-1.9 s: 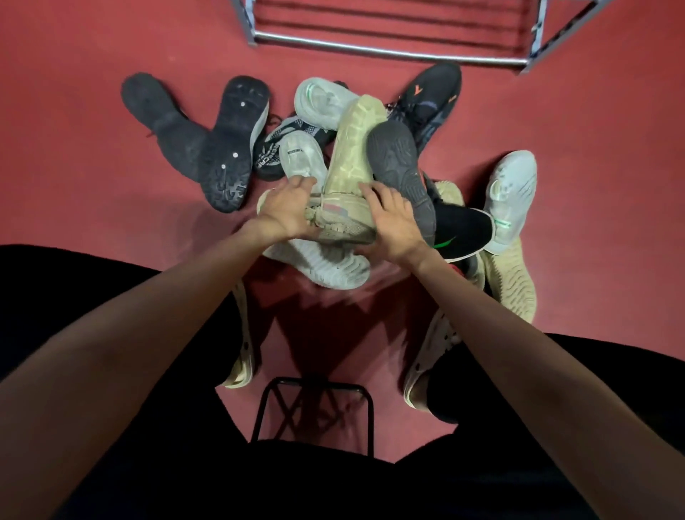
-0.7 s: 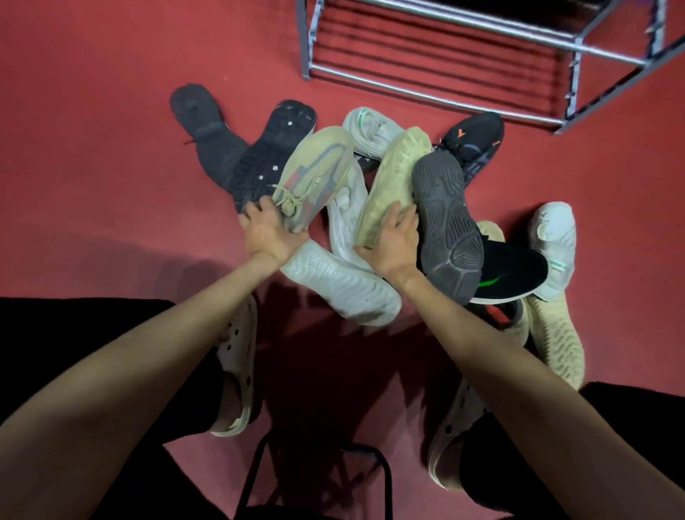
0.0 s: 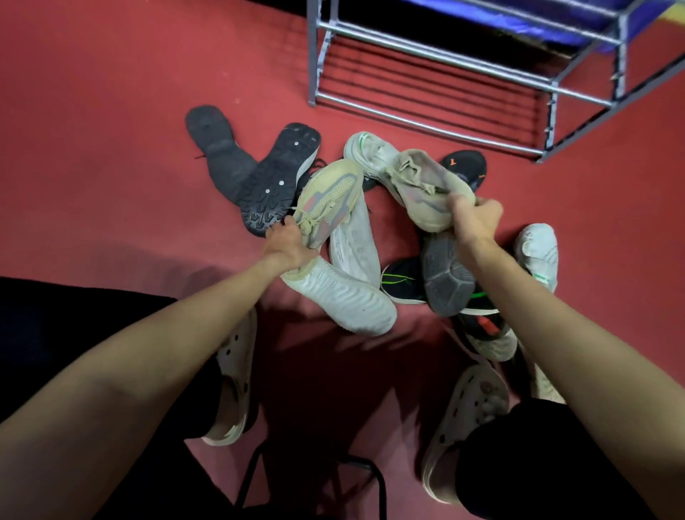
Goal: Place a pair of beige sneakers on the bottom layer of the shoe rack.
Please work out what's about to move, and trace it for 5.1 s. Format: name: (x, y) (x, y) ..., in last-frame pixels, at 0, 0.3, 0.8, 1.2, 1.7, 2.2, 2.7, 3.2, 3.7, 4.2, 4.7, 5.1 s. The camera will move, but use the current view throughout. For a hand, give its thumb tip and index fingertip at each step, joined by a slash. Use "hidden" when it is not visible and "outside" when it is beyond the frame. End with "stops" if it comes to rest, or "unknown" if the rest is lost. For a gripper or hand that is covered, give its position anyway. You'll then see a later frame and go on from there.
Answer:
beige sneaker: (323, 207) (325, 210) (322, 215) (319, 213) (321, 218) (340, 208) (358, 144) (362, 67) (358, 51) (352, 60) (349, 60) (352, 68)
beige sneaker: (428, 190) (434, 210) (373, 265) (369, 260) (372, 249) (435, 223) (455, 163) (422, 90) (401, 65) (393, 61) (386, 65) (391, 74)
left hand: (319, 252)/(290, 229) (317, 256)/(293, 234) (295, 268)/(287, 213) (297, 266)/(282, 231) (306, 266)/(291, 262) (341, 241)/(341, 237) (360, 171)/(350, 167) (360, 92)/(358, 95) (363, 79)/(350, 90) (351, 88)/(345, 93) (338, 106)/(338, 101) (335, 170)/(339, 160)
right hand: (446, 195)/(453, 201) (488, 227)/(500, 232) (380, 221)/(390, 223) (371, 232)/(388, 220) (340, 294)/(388, 283) (414, 229)/(438, 237) (452, 161)/(473, 182) (409, 97)/(440, 109) (390, 78)/(417, 88) (377, 78)/(408, 81) (380, 109)/(398, 98) (374, 178)/(383, 160)

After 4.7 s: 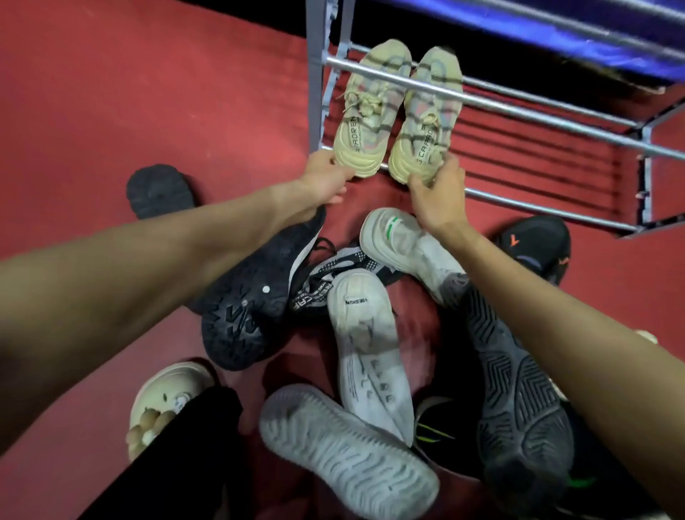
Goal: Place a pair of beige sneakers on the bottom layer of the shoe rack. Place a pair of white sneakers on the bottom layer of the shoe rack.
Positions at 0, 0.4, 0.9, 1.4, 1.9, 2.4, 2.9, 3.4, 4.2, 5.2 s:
white sneaker: (371, 354) (371, 354) (369, 342) (378, 321) (351, 344) (320, 340) (332, 372) (319, 388) (318, 362) outside
white sneaker: (349, 452) (349, 452) (349, 452) (349, 452) (349, 452) (332, 449) outside outside (205, 301) outside
left hand: (352, 171)/(352, 160) (349, 276)/(353, 255) (359, 313)/(354, 274) (340, 245)/(321, 260) (270, 326)/(261, 332) (257, 385)/(252, 371) (303, 410)/(295, 347) (349, 479)/(321, 437) (136, 285)/(164, 309) (529, 422)/(507, 383)
right hand: (415, 177)/(440, 158) (413, 300)/(425, 267) (394, 381)/(398, 365) (422, 332)/(411, 325) (431, 431)/(431, 408) (361, 512)/(371, 415) (437, 486)/(399, 515) (496, 464)/(433, 448) (281, 342)/(289, 350) outside

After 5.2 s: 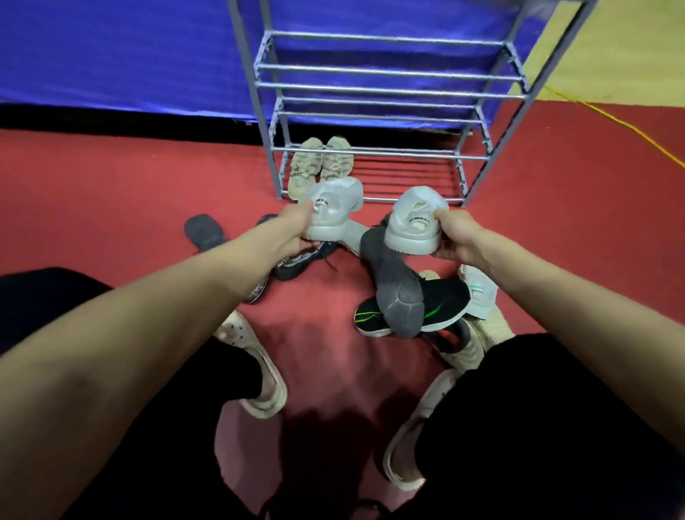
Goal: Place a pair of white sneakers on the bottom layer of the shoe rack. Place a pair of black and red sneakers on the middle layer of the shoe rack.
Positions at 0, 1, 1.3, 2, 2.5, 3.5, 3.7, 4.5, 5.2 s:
white sneaker: (415, 220) (440, 184) (436, 172) stops
white sneaker: (332, 208) (388, 175) (395, 169) (404, 170) stops
black and red sneaker: (392, 281) (392, 281) (392, 281) (392, 281) (392, 281) (392, 256) (382, 239) (416, 280) (377, 286)
left hand: (313, 203)/(320, 209) (385, 195)/(391, 191) (392, 187)/(397, 185) (406, 186)/(406, 192) (385, 212)/(395, 211) (394, 192)/(388, 205) (376, 188)/(370, 210) (391, 304)/(398, 298) (342, 328)/(351, 312)
right hand: (430, 218)/(423, 218) (451, 198)/(445, 195) (454, 180)/(447, 182) (436, 183)/(442, 184) (420, 220)/(434, 210) (398, 265)/(403, 238) (389, 257)/(394, 225) (432, 285)/(433, 299) (448, 311)/(462, 322)

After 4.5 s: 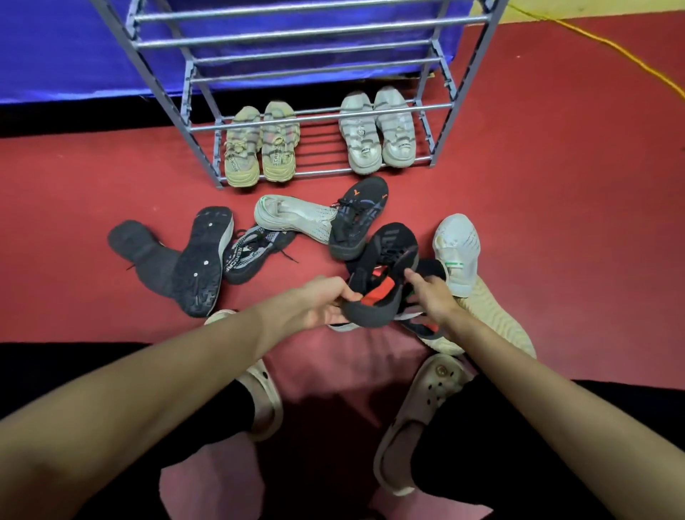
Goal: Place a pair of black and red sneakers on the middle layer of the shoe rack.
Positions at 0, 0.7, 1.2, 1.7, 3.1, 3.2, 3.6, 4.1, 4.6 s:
black and red sneaker: (380, 274) (335, 289) (311, 263) (267, 262) (288, 310) (288, 310) (288, 310) (301, 276) (304, 273)
black and red sneaker: (425, 326) (425, 326) (425, 326) (425, 326) (372, 297) (344, 290) (279, 286) (236, 298) (225, 292)
black and green sneaker: (426, 281) (390, 292) (366, 301) (283, 355) stops
left hand: (356, 305)/(363, 298) (303, 340)/(312, 318) (283, 323)/(295, 300) (259, 323)/(265, 306) (285, 297)/(289, 307) (292, 283)/(302, 303) (286, 302)/(291, 300) (222, 306)/(232, 305) (226, 304)/(225, 297)
right hand: (402, 273)/(405, 289) (425, 296)/(442, 304) (409, 271)/(412, 270) (320, 292)/(319, 281) (369, 335)/(396, 300) (348, 340)/(382, 277) (276, 339)/(322, 266) (296, 325)/(308, 327) (313, 294)/(316, 304)

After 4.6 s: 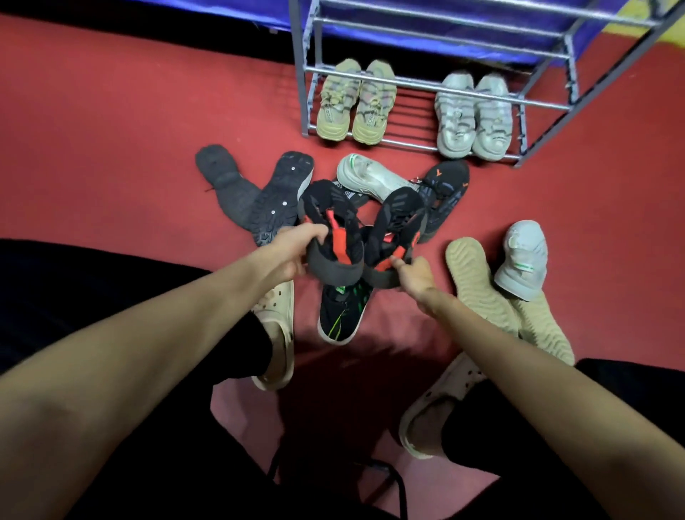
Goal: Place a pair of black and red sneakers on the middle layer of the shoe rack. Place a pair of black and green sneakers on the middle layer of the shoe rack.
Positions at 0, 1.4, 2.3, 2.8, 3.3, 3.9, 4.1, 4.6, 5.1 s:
black and red sneaker: (394, 236) (395, 34) (383, 32) (377, 49) stops
black and red sneaker: (332, 233) (342, 24) (339, 30) (332, 45) stops
black and green sneaker: (280, 195) (280, 195) (280, 195) (280, 195) (282, 191) (287, 156) (294, 197) (343, 191) (327, 191)
left hand: (325, 245)/(325, 238) (320, 45)/(325, 43) (318, 51)/(317, 43) (296, 193)/(277, 174) (295, 213)/(274, 186) (252, 126)/(269, 143) (270, 161)/(284, 179) (281, 184)/(288, 192) (330, 227)/(329, 225)
right hand: (389, 258)/(388, 269) (408, 63)/(398, 73) (392, 66)/(391, 71) (344, 188)/(345, 173) (328, 205)/(325, 183) (335, 170)/(342, 113) (335, 202)/(327, 161) (353, 197)/(354, 201) (338, 198)/(331, 204)

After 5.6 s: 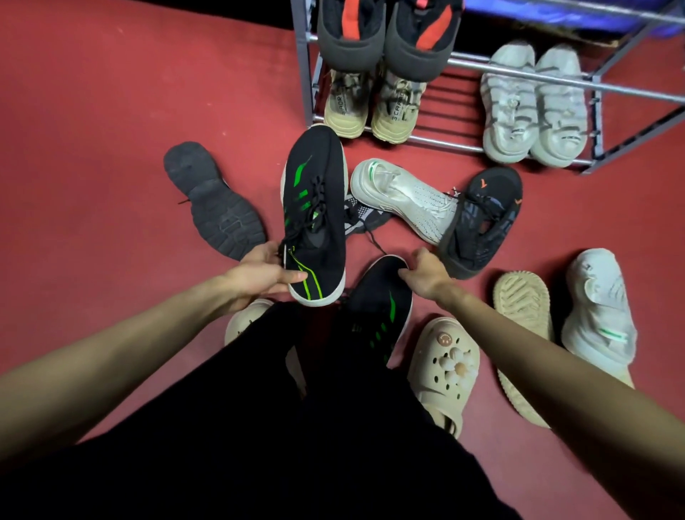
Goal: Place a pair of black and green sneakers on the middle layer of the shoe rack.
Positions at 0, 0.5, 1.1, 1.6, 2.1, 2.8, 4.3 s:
black and green sneaker: (377, 313) (388, 271) (414, 221) (412, 219) (410, 224) (592, 230) (674, 33)
black and green sneaker: (314, 214) (330, 217) (338, 209) (343, 204) (344, 204) (489, 196) (622, 7)
left hand: (304, 278)/(305, 250) (305, 280)/(310, 250) (316, 271)/(317, 243) (324, 264)/(326, 236) (320, 260)/(324, 232) (425, 215)/(433, 219) (578, 56)/(575, 57)
right hand: (399, 271)/(411, 265) (419, 215)/(418, 208) (430, 231)/(439, 212) (401, 267)/(421, 269) (388, 248)/(390, 253) (617, 229)/(586, 228) outside/(670, 83)

